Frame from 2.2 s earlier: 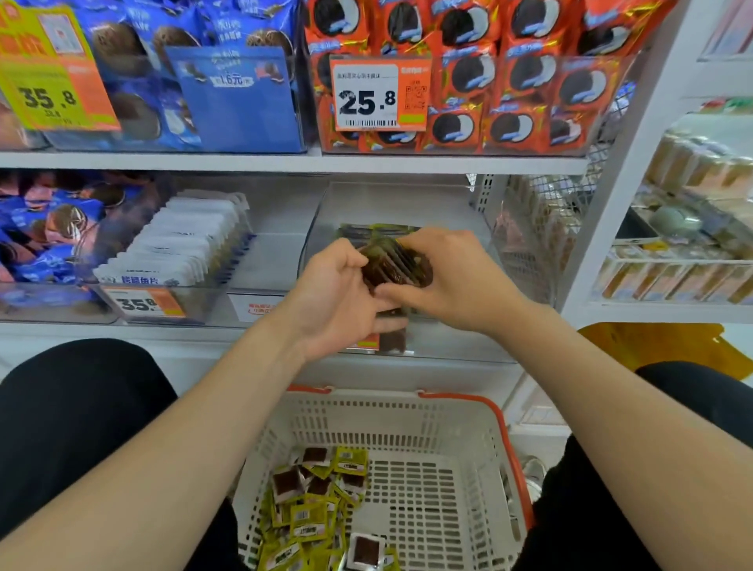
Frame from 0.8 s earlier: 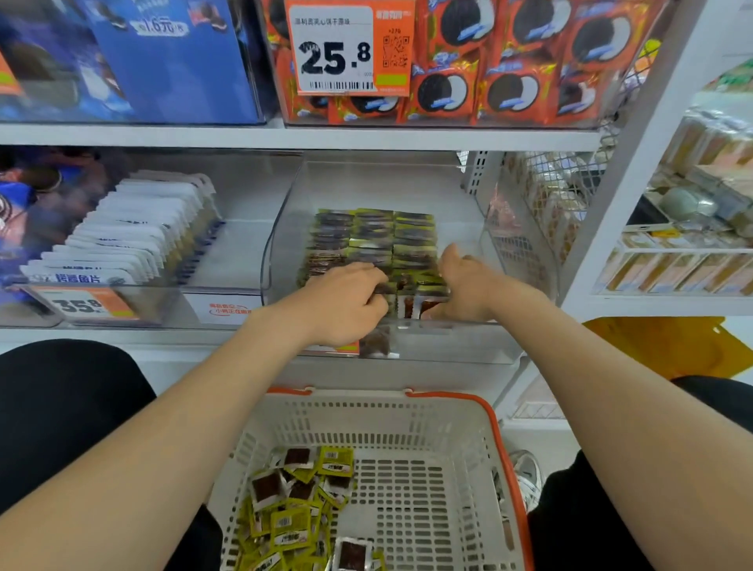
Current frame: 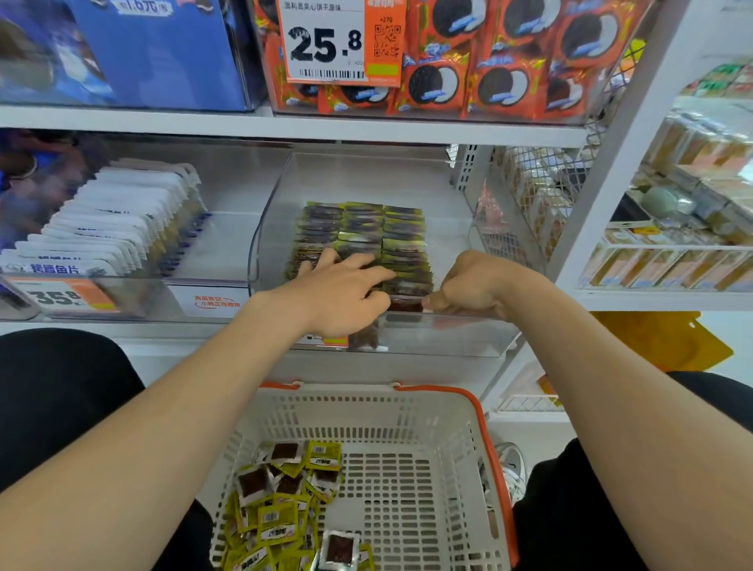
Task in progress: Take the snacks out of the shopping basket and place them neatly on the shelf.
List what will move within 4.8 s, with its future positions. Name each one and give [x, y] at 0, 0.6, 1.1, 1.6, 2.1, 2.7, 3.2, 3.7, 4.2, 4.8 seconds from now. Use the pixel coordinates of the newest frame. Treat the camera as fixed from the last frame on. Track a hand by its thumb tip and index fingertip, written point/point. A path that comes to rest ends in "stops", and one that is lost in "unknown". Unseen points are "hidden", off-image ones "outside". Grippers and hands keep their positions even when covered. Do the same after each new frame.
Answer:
stack of yellow-green snack packets: hidden hidden hidden hidden hidden [331, 506] [328, 465] [344, 449] [316, 494] [312, 496]
left hand: [383, 289]/[398, 267] [390, 290]/[396, 273] [335, 428]/[323, 438] [259, 558]/[275, 476] [313, 532]/[303, 479] [325, 519]/[324, 503] [339, 480]/[313, 471] [328, 467]/[339, 459] [322, 461]/[340, 479] [328, 474]/[330, 471]
right hand: [420, 301]/[438, 297] [431, 296]/[439, 294] [382, 427]/[369, 432] [351, 530]/[351, 513] [360, 492]/[344, 461] [374, 483]/[379, 489] [350, 467]/[351, 476] [358, 448]/[350, 452] [327, 488]/[319, 466] outside/[345, 533]

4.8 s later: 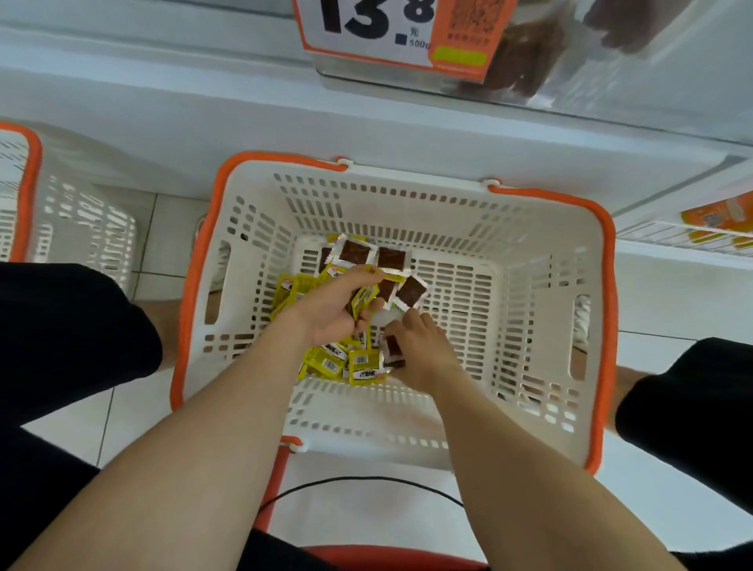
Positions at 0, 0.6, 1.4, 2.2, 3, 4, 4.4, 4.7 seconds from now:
stack of yellow-green snack packets: [362, 299] [355, 280] [357, 229] [350, 301] [340, 303] [311, 307] [320, 291] [361, 264]
left hand: [381, 281]/[383, 277] [369, 256]/[379, 256] [370, 219]/[367, 198] [375, 275]/[378, 274] [357, 275]/[360, 268] [324, 274]/[333, 285] [331, 242]/[336, 252] [372, 212]/[392, 265]
right hand: [395, 370]/[392, 331] [407, 280]/[405, 267] [389, 243]/[386, 259] [395, 358]/[403, 339] [389, 336]/[394, 319] [335, 364]/[323, 331] [367, 327]/[367, 315] [383, 265]/[372, 250]

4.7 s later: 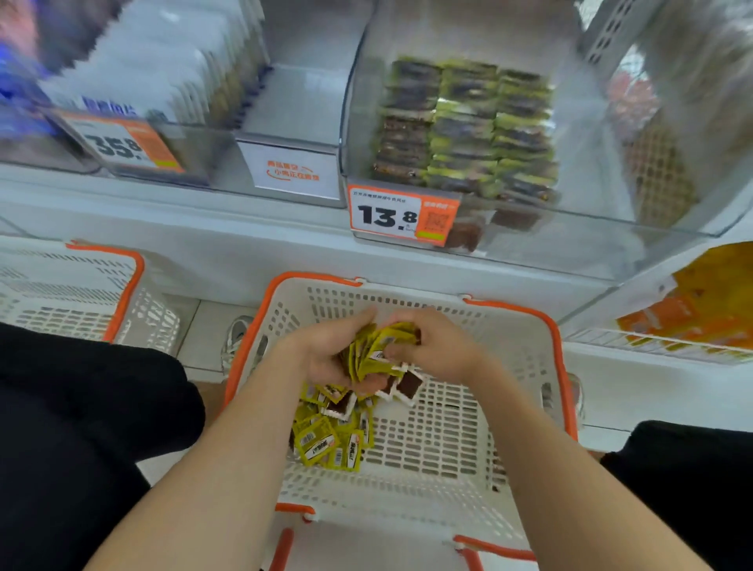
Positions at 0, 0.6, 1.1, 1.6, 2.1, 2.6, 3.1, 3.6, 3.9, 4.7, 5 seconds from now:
stack of yellow-green snack packets: [371, 351] [372, 277] [452, 29] [532, 3] [612, 126] [567, 186] [541, 199] [540, 209] [538, 211] [526, 204] [523, 221]
left hand: [380, 313]/[394, 353] [389, 277]/[412, 241] outside outside [542, 104]/[552, 100] [512, 187]/[529, 183] [537, 204]/[529, 188] [538, 196]/[546, 191] [546, 188]/[540, 184] [517, 165]/[527, 163] [466, 267]/[457, 284]
right hand: [387, 352]/[380, 340] [438, 253]/[440, 227] [526, 19]/outside [545, 36]/[543, 19] [621, 149]/[628, 125] [584, 200]/[565, 156] [568, 246]/[554, 183] [552, 180]/[571, 192] [550, 196]/[568, 195] [553, 123]/[547, 156] [542, 176]/[522, 169]

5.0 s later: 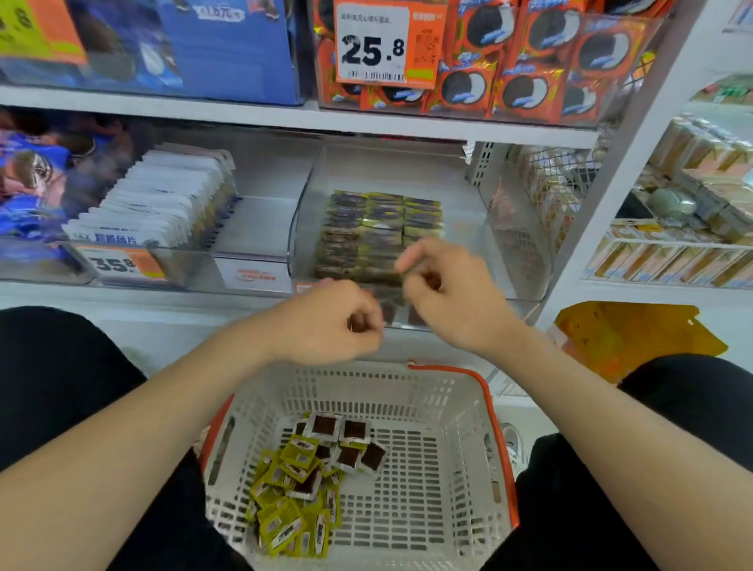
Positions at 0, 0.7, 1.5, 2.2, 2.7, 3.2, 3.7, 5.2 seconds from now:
stack of yellow-green snack packets: hidden hidden [338, 459] [336, 466] [344, 432] [314, 471] [291, 455] [322, 427]
left hand: [377, 339]/[371, 351] [266, 504]/[281, 445] [335, 475]/[326, 456] [330, 461]/[327, 452] [331, 431]/[332, 426] [319, 470]/[321, 451] [292, 447]/[301, 433] [325, 402]/[335, 411]
right hand: [414, 277]/[401, 274] [369, 457]/[362, 439] [346, 464]/[351, 453] [359, 455]/[349, 450] [354, 433]/[356, 420] [344, 487]/[345, 484] [330, 453]/[334, 447] [328, 415]/[322, 405]

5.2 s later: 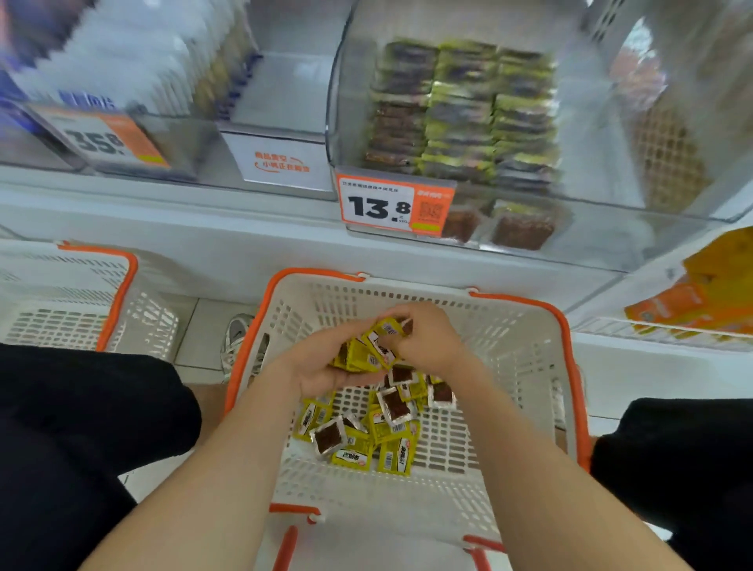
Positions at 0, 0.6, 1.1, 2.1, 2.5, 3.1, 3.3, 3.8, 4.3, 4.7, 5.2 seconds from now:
stack of yellow-green snack packets: [369, 348] [369, 329] [358, 375] [349, 359] [350, 337] [364, 333] [371, 332] [368, 348] [373, 352] [350, 377] [347, 360]
left hand: [374, 323]/[385, 332] [362, 297]/[395, 302] [385, 362]/[384, 358] [354, 341]/[364, 345] [355, 318]/[367, 319] [365, 331]/[373, 308] [365, 327]/[374, 310] [378, 321]/[397, 332] [380, 330]/[383, 335] [365, 361]/[359, 356] [375, 355]/[352, 346]
right hand: [377, 336]/[370, 325] [380, 335]/[388, 320] [389, 372]/[398, 375] [406, 344]/[408, 350] [396, 325]/[391, 340] [381, 338]/[378, 331] [396, 332]/[394, 329] [381, 344]/[377, 315] [365, 371]/[361, 341] [392, 420]/[392, 404] [393, 395]/[394, 398]

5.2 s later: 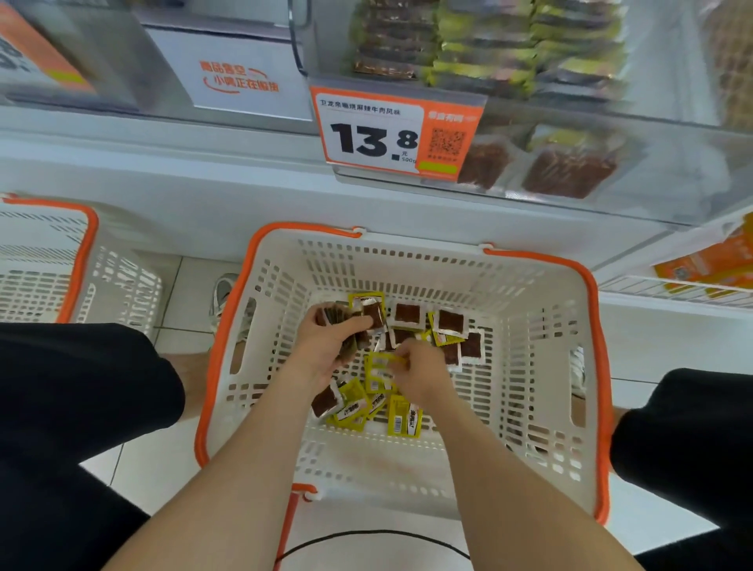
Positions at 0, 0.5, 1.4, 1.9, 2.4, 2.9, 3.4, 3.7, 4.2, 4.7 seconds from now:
stack of yellow-green snack packets: [342, 328] [370, 299] outside outside outside outside outside outside outside hidden
left hand: [373, 323]/[347, 313] [393, 273]/[403, 276] unknown
right hand: [393, 362]/[394, 365] [385, 295]/[390, 281] unknown

